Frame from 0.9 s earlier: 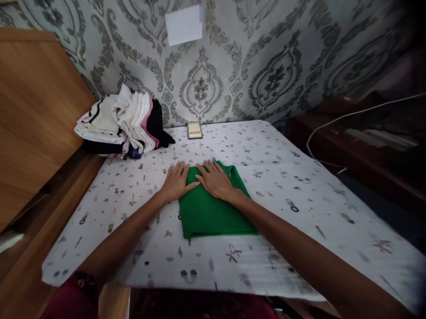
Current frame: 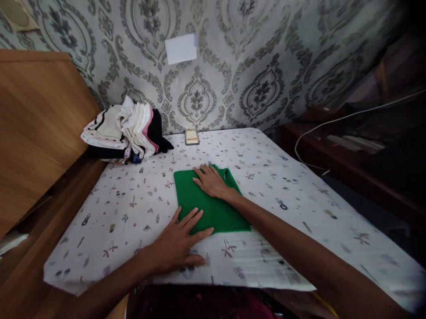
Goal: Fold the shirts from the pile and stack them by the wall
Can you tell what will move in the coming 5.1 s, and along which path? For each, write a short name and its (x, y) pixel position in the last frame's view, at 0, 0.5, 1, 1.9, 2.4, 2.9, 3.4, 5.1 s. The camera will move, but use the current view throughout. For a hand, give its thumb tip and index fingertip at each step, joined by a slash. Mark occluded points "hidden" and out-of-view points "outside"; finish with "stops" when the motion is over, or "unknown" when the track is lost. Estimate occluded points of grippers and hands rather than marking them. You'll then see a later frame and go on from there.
green shirt: (210, 202) (210, 203) (208, 204) (250, 152) (246, 134) (242, 133) (248, 131) (248, 131)
left hand: (206, 264)/(213, 230) (200, 166)/(200, 167) (212, 171)/(205, 170) (232, 140)/(230, 135) (233, 123)/(230, 122) (232, 127)/(226, 123) (241, 157)/(235, 149) (159, 140)/(162, 138)
right hand: (194, 177)/(194, 168) (254, 206)/(249, 199) (239, 215)/(247, 218) (272, 134)/(268, 127) (267, 120)/(268, 112) (255, 126)/(254, 122) (248, 139)/(246, 135) (157, 133)/(157, 132)

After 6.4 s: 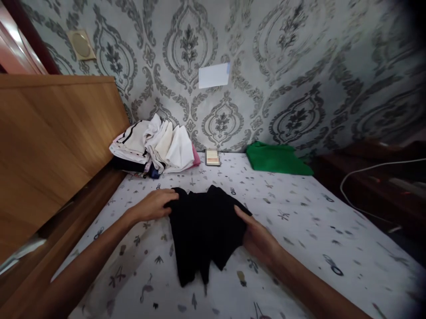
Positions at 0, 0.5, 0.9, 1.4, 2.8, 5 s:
black T-shirt: (212, 229) (229, 226) (230, 234) (220, 248) (195, 223) (303, 201)
small black garment: (185, 239) (140, 199) (136, 188) stops
left hand: (166, 207)/(179, 204) (135, 176)/(139, 170) (220, 216)/(230, 210) (211, 227)/(228, 229) (152, 190)/(148, 186) (289, 78)/(306, 57)
right hand: (230, 204)/(221, 203) (256, 214)/(246, 206) (259, 214)/(242, 223) (236, 235)/(234, 250) (231, 219)/(225, 207) unknown

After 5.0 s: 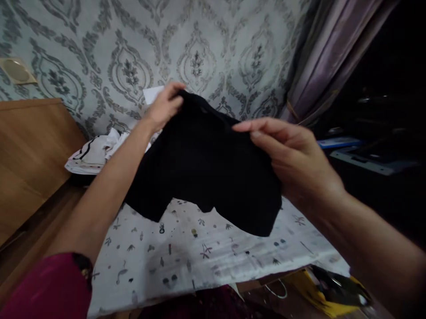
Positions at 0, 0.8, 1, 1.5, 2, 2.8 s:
black T-shirt: (203, 164) (205, 196) (206, 200) (198, 219) (197, 207) (197, 206)
left hand: (180, 101)/(184, 91) (151, 213)/(156, 210) (124, 219)/(132, 217) (146, 190)/(148, 187) (138, 171)/(138, 173) (143, 175)/(140, 177)
right hand: (244, 134)/(234, 132) (247, 211)/(243, 198) (261, 206)/(255, 196) (210, 184)/(206, 175) (210, 150)/(210, 157) (213, 156)/(213, 158)

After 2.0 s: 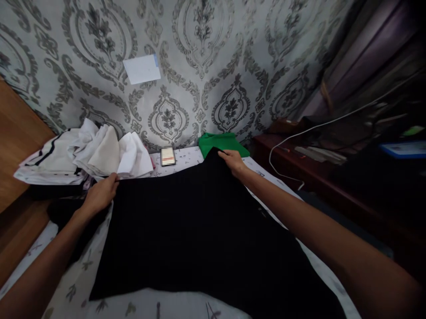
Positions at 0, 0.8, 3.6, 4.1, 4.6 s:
left hand: (118, 182)/(119, 182) (126, 184)/(124, 184) (124, 205)/(121, 203) (123, 204)/(120, 203) (125, 203)/(122, 199)
right hand: (216, 151)/(215, 159) (219, 157)/(218, 160) (223, 166)/(226, 170) (214, 165)/(213, 163) (221, 156)/(218, 159)

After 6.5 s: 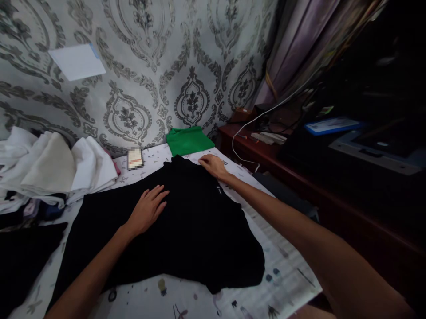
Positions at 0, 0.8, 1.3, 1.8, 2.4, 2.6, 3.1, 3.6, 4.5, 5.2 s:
black T-shirt: (170, 223) (169, 223) (165, 221) (161, 226) (161, 225) (160, 226) (165, 231) (173, 230) (176, 227) (173, 230)
left hand: (164, 202)/(169, 192) (164, 202)/(169, 192) (166, 205)/(170, 195) (215, 267)/(229, 264) (188, 266)/(197, 263) (171, 283)/(181, 275) (122, 249)/(127, 247) (182, 164)/(189, 160) (182, 164)/(181, 169) (175, 170)/(173, 170)
right hand: (199, 161)/(197, 162) (198, 158)/(196, 159) (234, 219)/(232, 209) (254, 256)/(239, 233) (268, 289)/(252, 285) (267, 291)/(250, 285) (216, 197)/(208, 195) (199, 171)/(201, 159) (207, 168)/(200, 164) (208, 172)/(207, 173)

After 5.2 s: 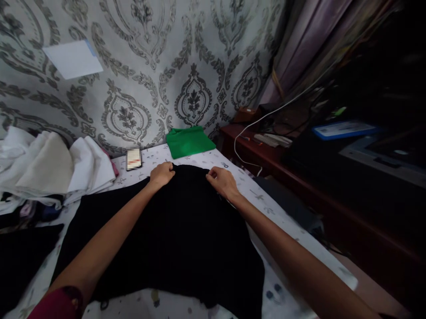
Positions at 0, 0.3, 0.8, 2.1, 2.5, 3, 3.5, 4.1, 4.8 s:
left hand: (174, 172)/(171, 172) (168, 155)/(165, 155) (175, 171)/(179, 177) (189, 173)/(190, 174) (191, 176)/(188, 171) (191, 173)/(187, 164) (187, 149)/(181, 146) (181, 147)/(177, 141) (191, 175)/(192, 165)
right hand: (208, 176)/(207, 177) (207, 181)/(206, 177) (202, 178)/(202, 179) (200, 181)/(205, 180) (203, 181)/(207, 178) (206, 175)/(205, 173) (194, 163)/(197, 162) (203, 163)/(204, 167) (218, 165)/(215, 166)

